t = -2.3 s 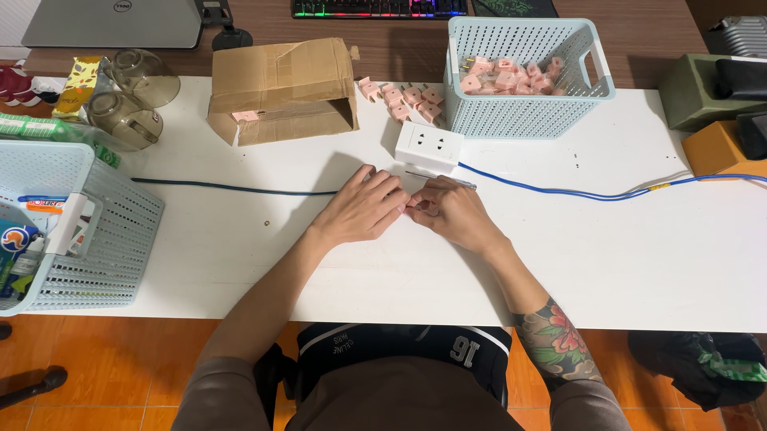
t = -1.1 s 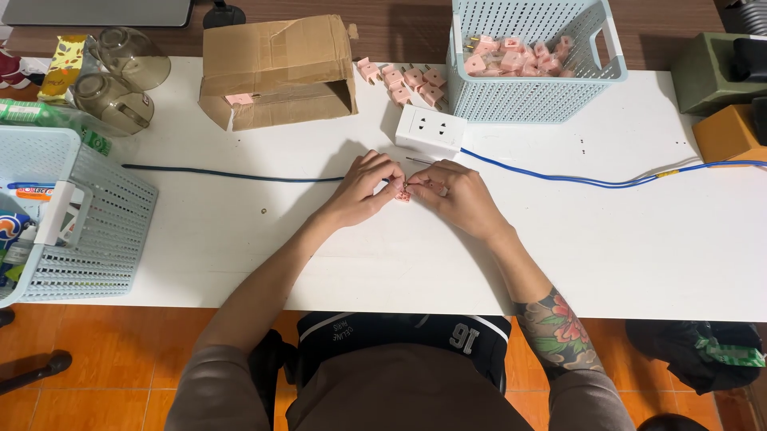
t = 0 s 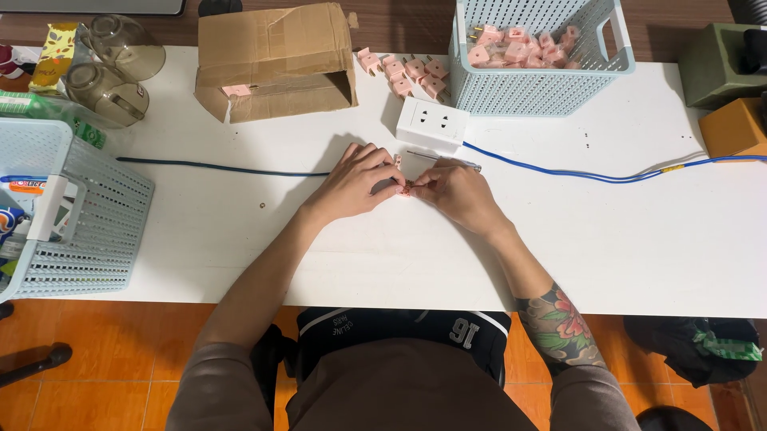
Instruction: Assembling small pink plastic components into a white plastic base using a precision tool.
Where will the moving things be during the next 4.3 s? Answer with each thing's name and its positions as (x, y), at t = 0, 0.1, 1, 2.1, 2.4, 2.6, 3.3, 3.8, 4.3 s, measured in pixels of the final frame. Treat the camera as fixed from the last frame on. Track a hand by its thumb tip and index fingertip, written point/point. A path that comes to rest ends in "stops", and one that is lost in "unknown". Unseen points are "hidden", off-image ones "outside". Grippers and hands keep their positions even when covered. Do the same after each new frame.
clear-handled tester screwdriver: (443, 159) (443, 159) (443, 159) (443, 159) (443, 159) (443, 159) (446, 159) (467, 136) (430, 163)
right hand: (412, 192)/(416, 185) (412, 191)/(415, 185) (411, 189)/(416, 187) (409, 195)/(408, 190) (410, 194)/(409, 191) (414, 200)/(409, 198) (466, 166)/(469, 155) (451, 145)/(461, 129) (435, 161)/(426, 134)

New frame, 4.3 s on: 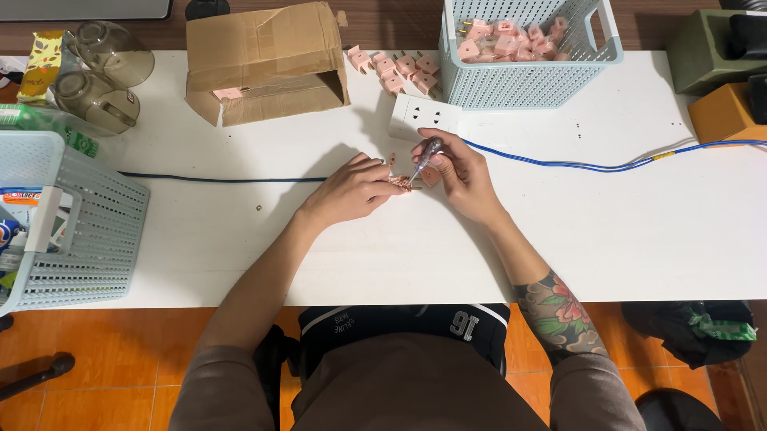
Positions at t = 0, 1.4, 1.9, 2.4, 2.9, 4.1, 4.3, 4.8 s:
clear-handled tester screwdriver: (424, 159) (412, 174) (415, 174) (416, 169) (419, 172) (417, 172) (414, 167) (442, 146)
left hand: (392, 187)/(398, 195) (391, 186)/(382, 197) (396, 184)/(391, 195) (394, 187)/(393, 189) (395, 190)/(396, 183) (394, 190)/(393, 183) (393, 189)/(392, 182) (385, 165)/(386, 151)
right hand: (429, 156)/(419, 130) (411, 171)/(396, 151) (406, 179)/(405, 161) (411, 171)/(405, 151) (406, 177)/(405, 157) (406, 178)/(405, 158) (408, 174)/(407, 151) (439, 147)/(449, 115)

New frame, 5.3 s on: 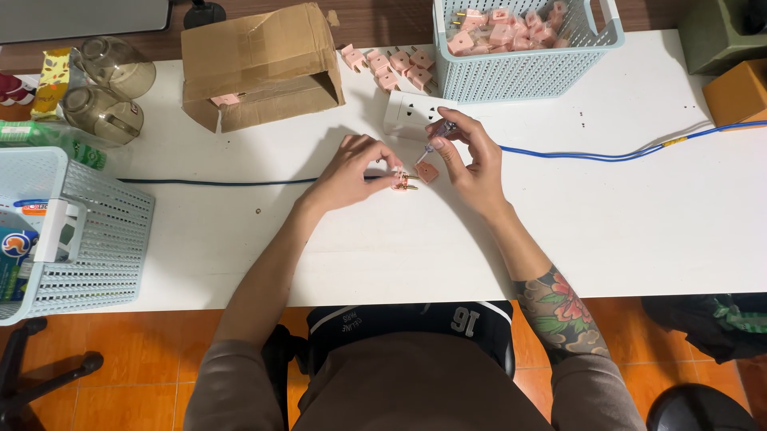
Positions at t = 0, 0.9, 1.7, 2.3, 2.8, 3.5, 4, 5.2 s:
clear-handled tester screwdriver: (434, 144) (414, 156) (407, 161) (408, 163) (451, 141) (427, 169) (420, 176) (420, 163)
pink plug body with metal prongs: (401, 183) (399, 180) (402, 182) (402, 181) (396, 180) (395, 171) (388, 161) (388, 153)
pink plug cover half: (427, 171) (427, 171) (427, 171) (427, 171) (427, 171) (407, 167) (391, 164) (393, 159)
left hand: (398, 184)/(391, 166) (399, 192)/(395, 174) (401, 192)/(395, 172) (401, 191)/(394, 172) (390, 192)/(391, 161) (387, 182)/(389, 165) (382, 171)/(384, 142) (386, 163)/(389, 143)
right hand: (436, 140)/(443, 109) (421, 154)/(415, 129) (411, 155)/(400, 141) (408, 155)/(398, 138) (434, 154)/(440, 135) (412, 173)/(413, 161) (392, 173)/(391, 161) (401, 157)/(402, 149)

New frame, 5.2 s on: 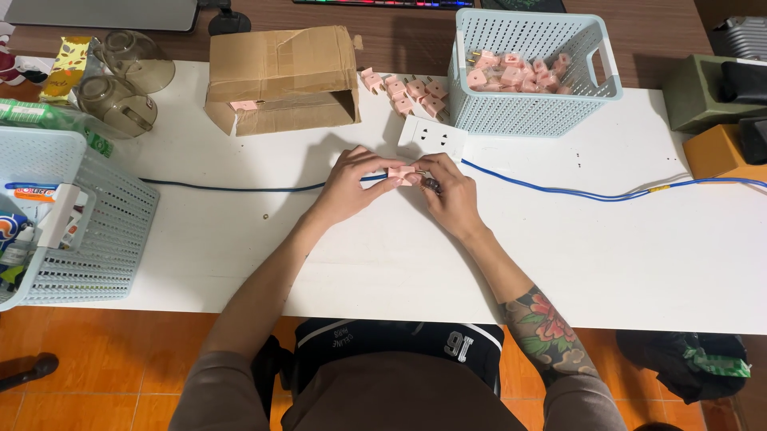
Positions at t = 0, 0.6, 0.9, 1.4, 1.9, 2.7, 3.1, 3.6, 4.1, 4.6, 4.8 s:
clear-handled tester screwdriver: (430, 184) (416, 197) (414, 195) (411, 195) (419, 185) (437, 171) (410, 184) (416, 177) (420, 176) (432, 163) (416, 161)
pink plug body with metal prongs: (400, 172) (375, 142) (380, 148) (382, 154) (391, 171) (399, 165) (370, 139) (391, 154) (393, 163) (374, 135) (373, 132)
pink plug cover half: (405, 178) (376, 143) (380, 149) (382, 155) (391, 174) (399, 165) (370, 139) (391, 154) (393, 163) (374, 136) (372, 131)
dark blue cable: (266, 189) (263, 184) (260, 184) (260, 184) (260, 180) (257, 184) (251, 178) stops
left hand: (399, 182)/(404, 163) (372, 148)/(370, 132) (377, 154)/(377, 139) (381, 158)/(381, 143) (391, 174)/(397, 163) (389, 169)/(395, 163) (362, 143)/(369, 133) (391, 163)/(386, 153) (393, 170)/(397, 160) (369, 145)/(367, 136) (369, 141)/(367, 133)
right hand: (413, 177)/(413, 169) (396, 191)/(391, 185) (393, 193)/(392, 185) (394, 196)/(395, 189) (405, 181)/(406, 173) (421, 158)/(418, 142) (393, 180)/(394, 175) (400, 170)/(400, 166) (403, 170)/(409, 164) (425, 167)/(435, 162) (418, 171)/(418, 164)

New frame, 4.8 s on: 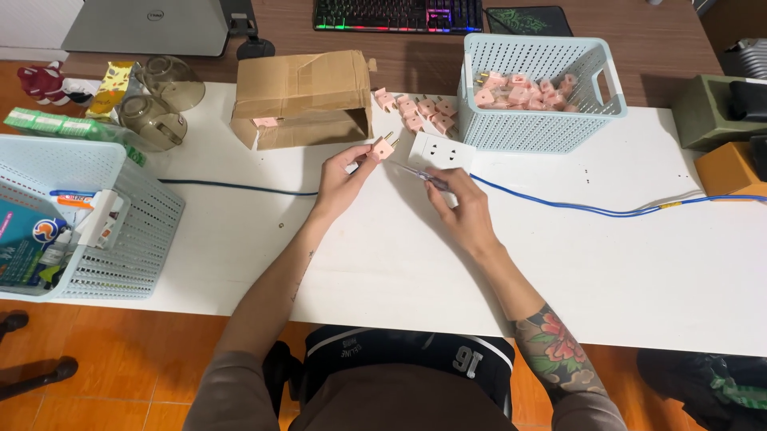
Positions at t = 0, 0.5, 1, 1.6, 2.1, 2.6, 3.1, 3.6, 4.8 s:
right hand: (424, 186)/(425, 179) (417, 185)/(419, 177) (420, 186)/(419, 181) (424, 188)/(419, 185) (426, 178)/(425, 174) (412, 183)/(420, 176) (419, 181)/(423, 177) (422, 179)/(421, 175) (416, 189)/(404, 196)

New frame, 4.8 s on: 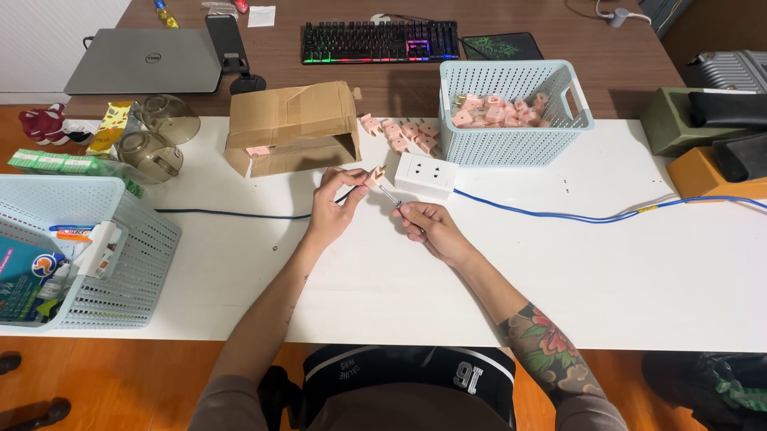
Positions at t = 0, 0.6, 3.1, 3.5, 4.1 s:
clear-handled tester screwdriver: (397, 202) (408, 207) (417, 208) stops
pink plug body with metal prongs: (375, 178) (365, 169) (376, 178) (371, 174) (354, 161)
pink plug cover half: (374, 178) (364, 169) (376, 178) (371, 174) (354, 161)
left hand: (365, 187)/(364, 182) (359, 181)/(356, 173) (369, 187)/(369, 181) (365, 183)/(367, 176) (346, 170)/(350, 159)
right hand: (403, 207)/(392, 214) (417, 212)/(414, 206) unknown

